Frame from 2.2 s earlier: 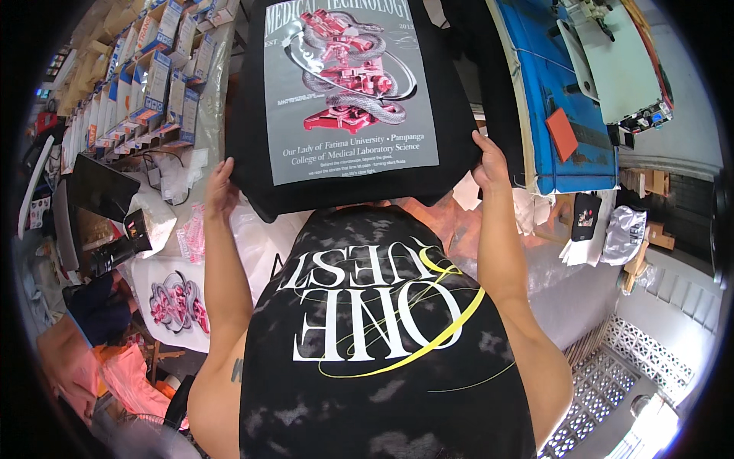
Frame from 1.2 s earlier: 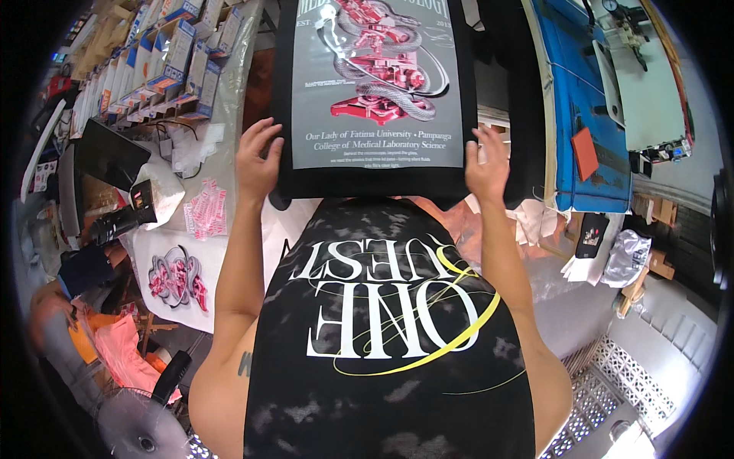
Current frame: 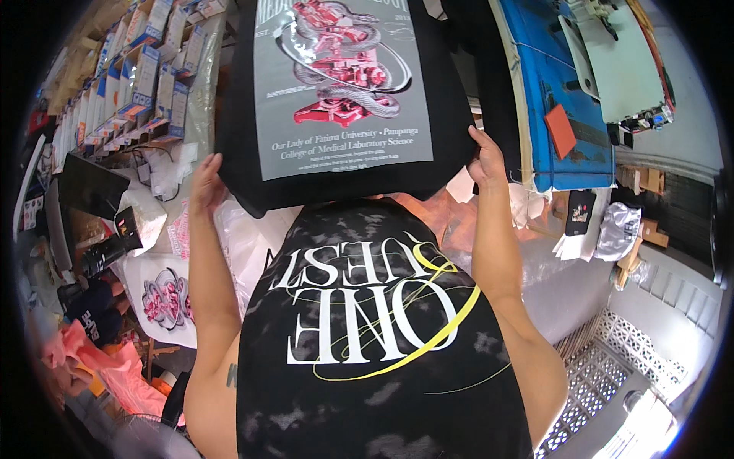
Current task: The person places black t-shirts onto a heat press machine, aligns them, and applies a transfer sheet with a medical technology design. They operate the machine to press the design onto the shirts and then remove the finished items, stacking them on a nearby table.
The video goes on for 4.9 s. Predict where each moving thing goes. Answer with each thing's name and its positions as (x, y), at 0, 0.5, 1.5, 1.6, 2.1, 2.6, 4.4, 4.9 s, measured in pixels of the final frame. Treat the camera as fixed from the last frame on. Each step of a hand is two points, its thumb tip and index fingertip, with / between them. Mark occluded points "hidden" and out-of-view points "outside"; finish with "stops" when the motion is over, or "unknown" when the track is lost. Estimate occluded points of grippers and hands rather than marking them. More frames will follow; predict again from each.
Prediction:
black t-shirt with transfer sheet: (342, 92) (328, 89) (331, 65) (334, 63) (335, 61) (330, 62) (330, 65) (339, 68)
left hand: (219, 156)/(229, 151) (213, 171)/(218, 156) (208, 46)/(219, 40) (209, 49)/(217, 45) (204, 54)/(214, 48) (211, 58)/(212, 57) (269, 137)/(264, 134) (234, 46)/(261, 50)
right hand: (469, 125)/(462, 125) (481, 135)/(474, 131) (481, 34)/(469, 27) (482, 37)/(473, 32) (469, 24)/(465, 22) (454, 21)/(448, 27) (406, 129)/(412, 114) (441, 30)/(419, 43)

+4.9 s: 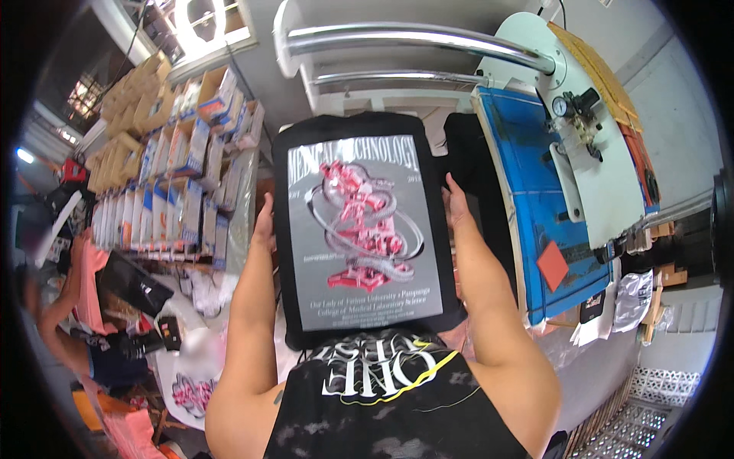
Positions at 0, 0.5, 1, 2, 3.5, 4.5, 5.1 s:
black t-shirt with transfer sheet: (361, 227) (357, 228) (359, 226) (386, 316) stops
black printed t-shirt: (476, 178) (476, 178) (476, 178) (476, 178) (476, 178) (476, 178) (535, 191)
blue and white heat press head: (562, 189) (562, 189) (562, 189) (562, 189) (445, 228) (365, 251) (360, 217)
left hand: (268, 193)/(292, 197) (233, 190)/(243, 183) (259, 222)/(281, 226) (272, 307)/(270, 298) outside outside (511, 285)/(510, 278)
right hand: (447, 174)/(429, 186) (485, 169)/(480, 166) (454, 190)/(441, 200) (510, 278)/(509, 271) (456, 283)/(535, 252) (373, 320)/(405, 287) (573, 256)/(568, 259)

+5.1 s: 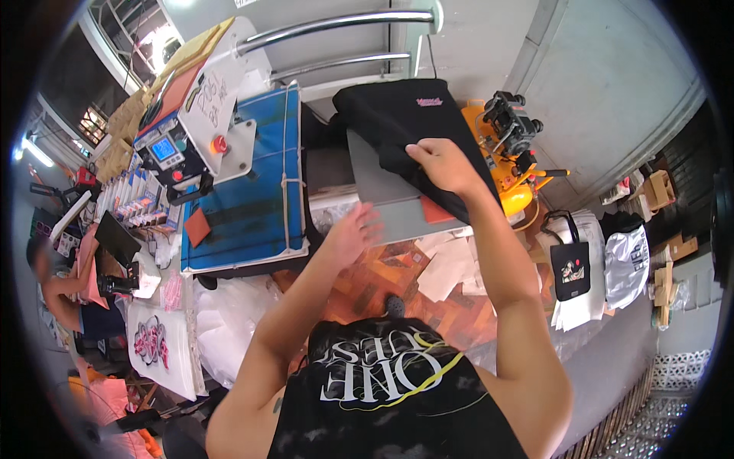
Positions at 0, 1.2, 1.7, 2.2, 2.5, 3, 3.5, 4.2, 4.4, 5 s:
black printed t-shirt: (407, 129) (402, 321) (403, 316) (445, 308) (463, 309) (442, 306) (447, 181) (415, 148) stops
left hand: (356, 205)/(372, 208) (381, 320)/(387, 298) (344, 316)/(344, 303) (416, 313)/(417, 290) (392, 285)/(393, 275) (351, 283)/(359, 274) (281, 197)/(285, 181) (313, 96)/(314, 96) (313, 95)/(312, 95) (391, 101)/(389, 92)
right hand: (408, 155)/(417, 166) (403, 336)/(387, 328) (467, 310)/(456, 280) (465, 304)/(459, 291) (510, 307)/(510, 290) (551, 282)/(551, 274) (575, 175)/(576, 167) (462, 86)/(461, 87) (457, 82)/(458, 82) (401, 99)/(400, 92)

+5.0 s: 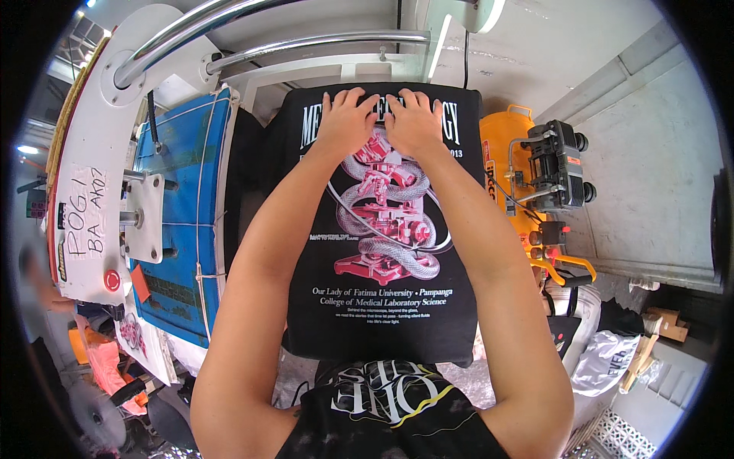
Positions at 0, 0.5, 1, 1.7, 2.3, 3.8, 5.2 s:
black t-shirt with transfer sheet: (244, 161) (244, 161) (244, 161) (244, 161) (244, 161) (244, 161) (179, 256)
black printed t-shirt: (382, 224) (386, 218) (382, 217) (378, 239) (361, 286) (287, 395) hidden
blue and white heat press head: (147, 216) (147, 216) (147, 216) (147, 216) (149, 219) (252, 256) (248, 306)
left hand: (373, 115)/(374, 97) (295, 98)/(286, 103) (318, 91)/(320, 83) (338, 191)/(346, 176) (123, 287)/(115, 279) (179, 350)/(177, 346) (134, 302)/(142, 301)
right hand: (390, 116)/(393, 97) (478, 99)/(480, 102) (437, 90)/(445, 82) (419, 214)/(427, 181) (396, 333)/(396, 314) (220, 341)/(296, 349) (253, 318)/(260, 302)

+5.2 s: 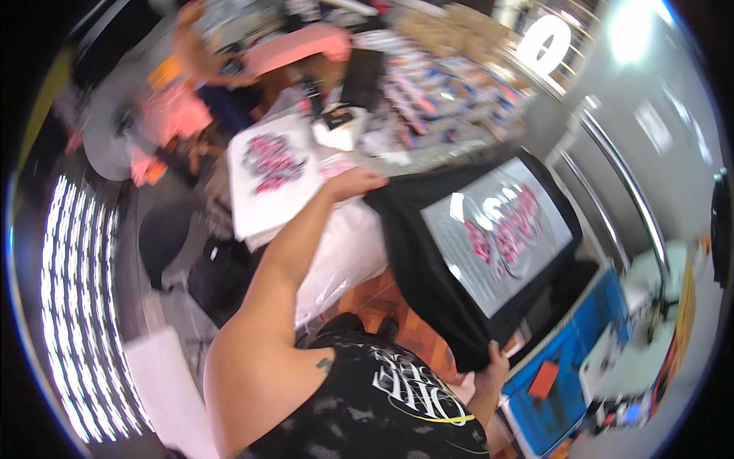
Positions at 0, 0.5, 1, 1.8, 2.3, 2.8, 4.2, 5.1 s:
black t-shirt with transfer sheet: (487, 241) (394, 204) (87, 354) (177, 398) (173, 393) (173, 393) hidden hidden
plain black t-shirt: (220, 275) (220, 275) (220, 275) (220, 275) (220, 275) (219, 278) (370, 403) (389, 353)
left hand: (383, 184)/(379, 190) (215, 201)/(224, 193) unknown
right hand: (495, 340)/(493, 333) (617, 70)/(580, 51) (70, 273)/(73, 279) (318, 305)/(322, 301) (368, 338)/(373, 341) (310, 335)/(317, 334) (388, 426)/(394, 425) (401, 394)/(410, 396)

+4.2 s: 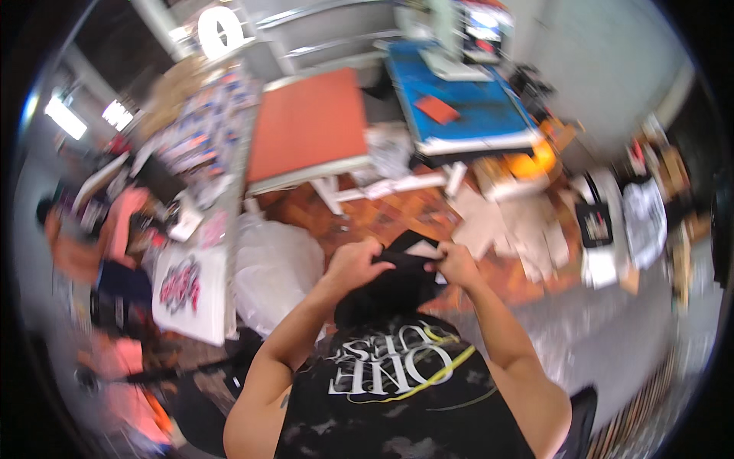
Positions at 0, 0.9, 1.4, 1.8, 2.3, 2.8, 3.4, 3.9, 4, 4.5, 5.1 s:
plain black t-shirt: (396, 279) (348, 240) (295, 192) (290, 126) (313, 149) (308, 152) (303, 146) (303, 146) (303, 146) (304, 158) (310, 159)
small red rubber pad: (437, 109) (437, 109) (437, 109) (437, 109) (437, 109) (437, 109) (452, 103) (458, 102) (435, 88) (278, 120) hidden
left hand: (392, 271)/(377, 260) (300, 221)/(289, 214) (230, 201)/(230, 196) (218, 126)/(217, 125) (251, 166)/(262, 171) (241, 190)/(244, 200) (241, 196)/(242, 200) (245, 156)/(245, 156) (251, 144)/(251, 143) (268, 115)/(269, 112) (298, 118)/(297, 113)
right hand: (428, 270)/(432, 264) (402, 250)/(408, 243) (404, 188)/(403, 184) (376, 64)/(386, 68) (385, 132)/(378, 146) (392, 147)/(392, 154) (451, 102)/(465, 86) (454, 103)/(465, 88) (424, 91)/(429, 80) (310, 114)/(310, 107) (316, 113)/(315, 110)

